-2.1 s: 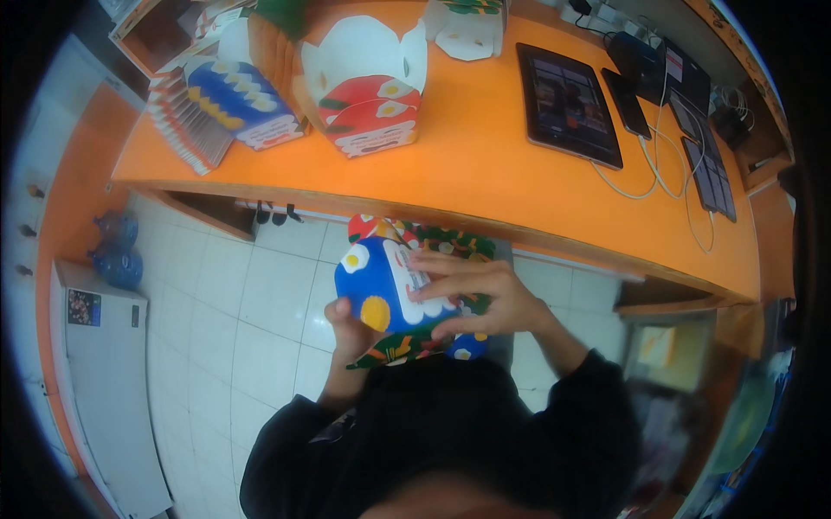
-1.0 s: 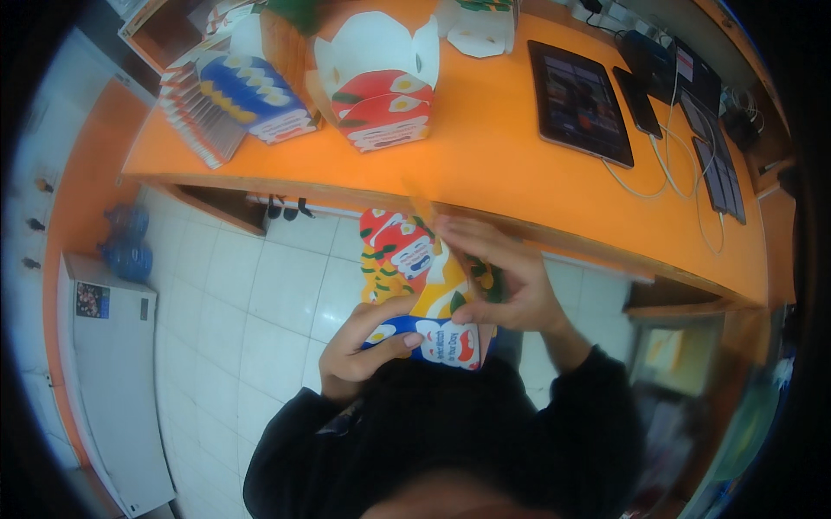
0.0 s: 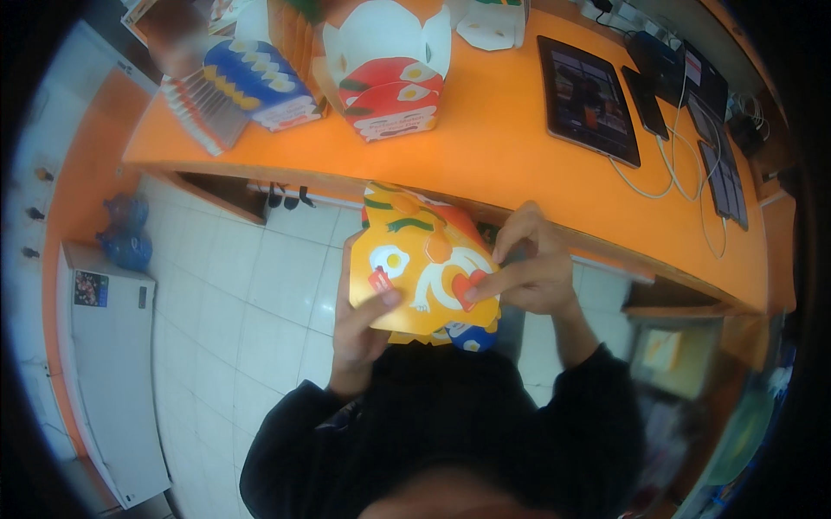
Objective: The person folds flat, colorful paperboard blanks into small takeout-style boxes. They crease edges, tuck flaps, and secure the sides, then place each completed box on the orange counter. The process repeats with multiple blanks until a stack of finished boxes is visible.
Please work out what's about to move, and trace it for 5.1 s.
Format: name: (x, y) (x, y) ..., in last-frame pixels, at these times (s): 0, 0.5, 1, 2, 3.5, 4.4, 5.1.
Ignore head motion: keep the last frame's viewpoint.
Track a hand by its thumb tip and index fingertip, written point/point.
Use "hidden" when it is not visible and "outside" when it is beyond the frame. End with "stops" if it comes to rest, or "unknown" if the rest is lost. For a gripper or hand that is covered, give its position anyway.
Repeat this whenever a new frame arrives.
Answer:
colorful paperboard takeout box: (422, 270) (379, 248) (388, 250) (413, 261) (447, 298) (444, 295) (443, 291)
left hand: (394, 291)/(378, 229) (440, 323)/(417, 279) (425, 335)/(427, 288) (437, 344)/(443, 298) (433, 281)/(442, 255) (439, 279)/(437, 269) (436, 271)/(427, 265)
right hand: (476, 298)/(474, 288) (450, 294)/(469, 286) (461, 319)/(490, 244) (460, 316)/(458, 224) (484, 264)/(473, 256) (485, 260)/(468, 227) (464, 268)/(453, 243)

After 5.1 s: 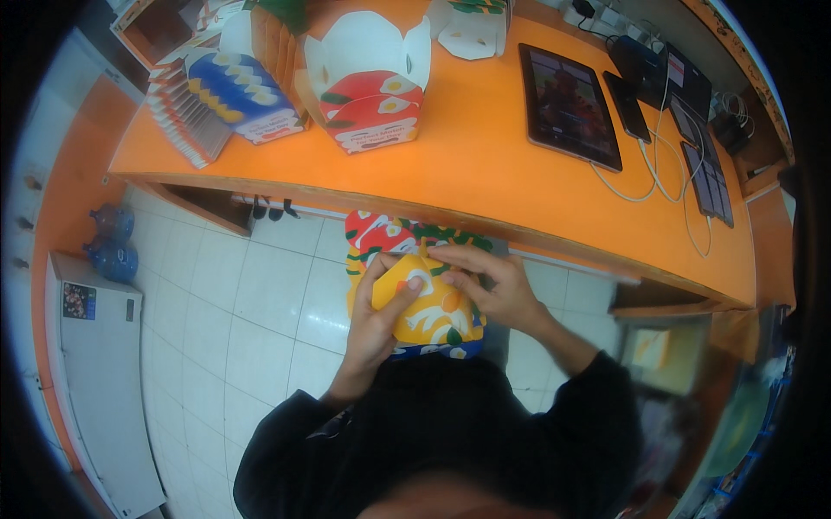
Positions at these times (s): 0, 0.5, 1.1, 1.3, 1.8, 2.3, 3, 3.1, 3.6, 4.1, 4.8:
colorful paperboard takeout box: (426, 301) (434, 291) (432, 294) (433, 294) (424, 296) (412, 311) (459, 295) (458, 275) (461, 258) (458, 268) (396, 166)
left hand: (418, 281)/(410, 275) (418, 264)/(415, 254) (424, 270)/(419, 263) (423, 269)/(417, 264) (422, 286)/(411, 283) (449, 364)/(449, 356) (391, 308)/(382, 224) (399, 289)/(395, 220) (406, 308)/(412, 247) (408, 356)/(424, 296) (408, 233)/(315, 179)
right hand: (446, 277)/(435, 253) (456, 265)/(447, 244) (460, 259)/(443, 244) (462, 258)/(442, 246) (460, 273)/(441, 236) (464, 354)/(419, 277) (551, 229)/(476, 208) (534, 237)/(468, 203) (480, 315)/(461, 247) (478, 319)/(479, 226) (475, 229)/(532, 141)

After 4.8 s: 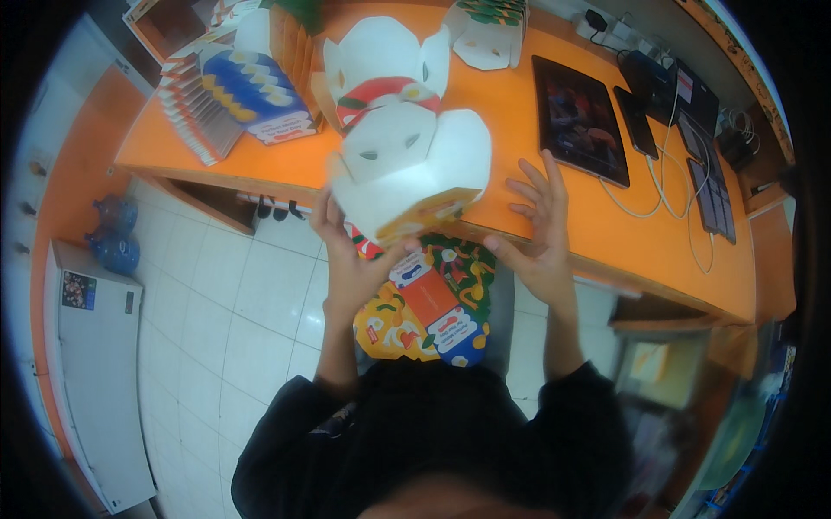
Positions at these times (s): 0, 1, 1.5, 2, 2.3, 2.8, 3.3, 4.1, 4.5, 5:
colorful paperboard takeout box: (410, 175) (382, 122) stops
colorful paperboard takeout box: (428, 296) (427, 296) (427, 296) (420, 302) (405, 358) (442, 332) (424, 325) (419, 303) stops
left hand: (418, 241)/(327, 184) (392, 282)/(361, 249) (388, 285)/(363, 254) (404, 277)/(390, 253) (351, 374)/(369, 335) (382, 401)/(409, 351) (407, 355)/(417, 304) (407, 326)/(412, 277) (410, 277)/(408, 262) (380, 323)/(396, 275)
right hand: (485, 241)/(544, 155) (443, 267)/(453, 238) (443, 274)/(448, 240) (451, 269)/(445, 252) (459, 348)/(449, 340) (469, 274)/(499, 223) (459, 307)/(445, 249) (458, 283)/(447, 258) (469, 263)/(460, 245) (473, 317)/(478, 293)

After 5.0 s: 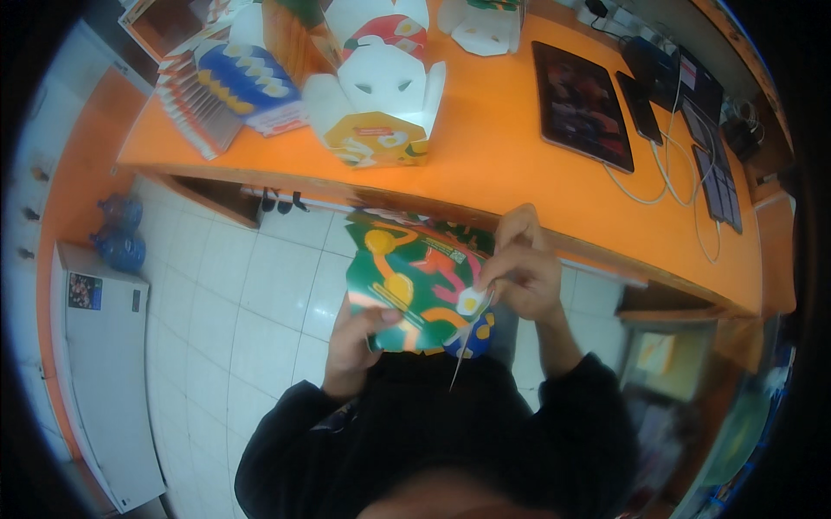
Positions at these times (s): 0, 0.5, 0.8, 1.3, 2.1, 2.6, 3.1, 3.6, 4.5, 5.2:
colorful paperboard takeout box: (419, 285) (386, 268) (403, 230) (395, 227) (384, 256) (465, 353) (465, 312) (431, 311) (437, 313) (430, 279)
left hand: (379, 312)/(396, 264) (445, 351)/(423, 304) (445, 350)/(445, 323) (427, 355)/(415, 321) (424, 394)/(429, 351) (421, 413)/(433, 367) (427, 330)/(456, 272) (430, 335)/(417, 318) (436, 318)/(406, 272) (385, 296)/(373, 247)
right hand: (474, 305)/(479, 280) (438, 328)/(456, 306) (454, 330)/(479, 320) (457, 334)/(493, 283) (448, 406)/(476, 274) (533, 276)/(566, 176) (514, 227)/(533, 184) (435, 354)/(425, 277) (472, 303)/(460, 291) (485, 277)/(481, 267)

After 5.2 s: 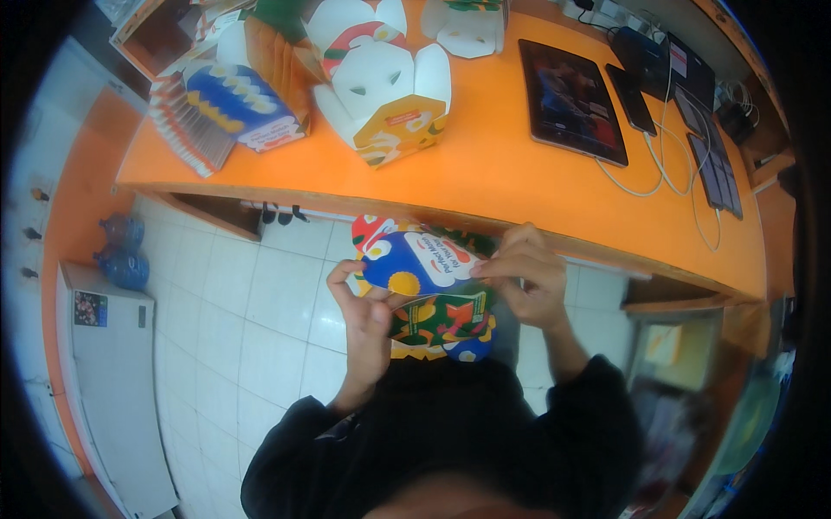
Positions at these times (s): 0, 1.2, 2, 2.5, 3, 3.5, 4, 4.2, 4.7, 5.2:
colorful paperboard takeout box: (426, 285) (406, 281) (431, 333) (419, 312) (418, 301) (415, 317) (411, 307) (414, 308) (415, 303) (420, 331)
left hand: (381, 305)/(368, 257) (441, 351)/(424, 287) (426, 324)/(435, 291) (410, 296)/(415, 267) (429, 309)/(422, 274) (420, 377)/(434, 306) (398, 293)/(404, 267) (413, 302)/(416, 281) (426, 356)/(429, 306) (408, 348)/(421, 313)
right hand: (481, 281)/(475, 271) (455, 297)/(461, 275) (476, 307)/(463, 304) (449, 280)/(434, 253) (458, 270)/(455, 216) (469, 346)/(419, 295) (451, 330)/(419, 314) (447, 319)/(422, 277) (437, 319)/(436, 230) (440, 324)/(430, 299)

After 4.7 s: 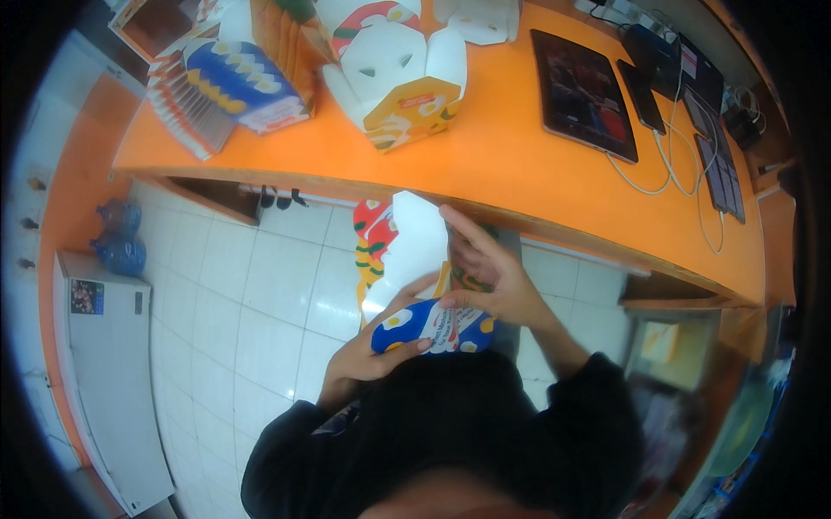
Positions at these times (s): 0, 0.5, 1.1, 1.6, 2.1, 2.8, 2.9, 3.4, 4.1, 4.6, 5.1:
colorful paperboard takeout box: (422, 292) (427, 321) (419, 290) (425, 301) (409, 281) (388, 260) (390, 258) (397, 262) (398, 258) (426, 296) (424, 313)
left hand: (432, 346)/(435, 295) (415, 338)/(428, 302) (349, 281)/(399, 260) (398, 302)/(414, 272) (408, 314)/(398, 273) (430, 309)/(417, 272) (435, 316)/(421, 273) (413, 339)/(414, 295) (432, 349)/(424, 293) (423, 349)/(447, 287) (419, 344)/(433, 281)
right hand: (445, 309)/(445, 217) (449, 314)/(437, 288) (470, 318)/(457, 319) (476, 326)/(473, 313) (465, 317)/(461, 301) (450, 285)/(469, 282) (450, 293)/(469, 277) (477, 325)/(473, 255) (451, 326)/(464, 212) (466, 295)/(454, 225) (455, 295)/(441, 272)

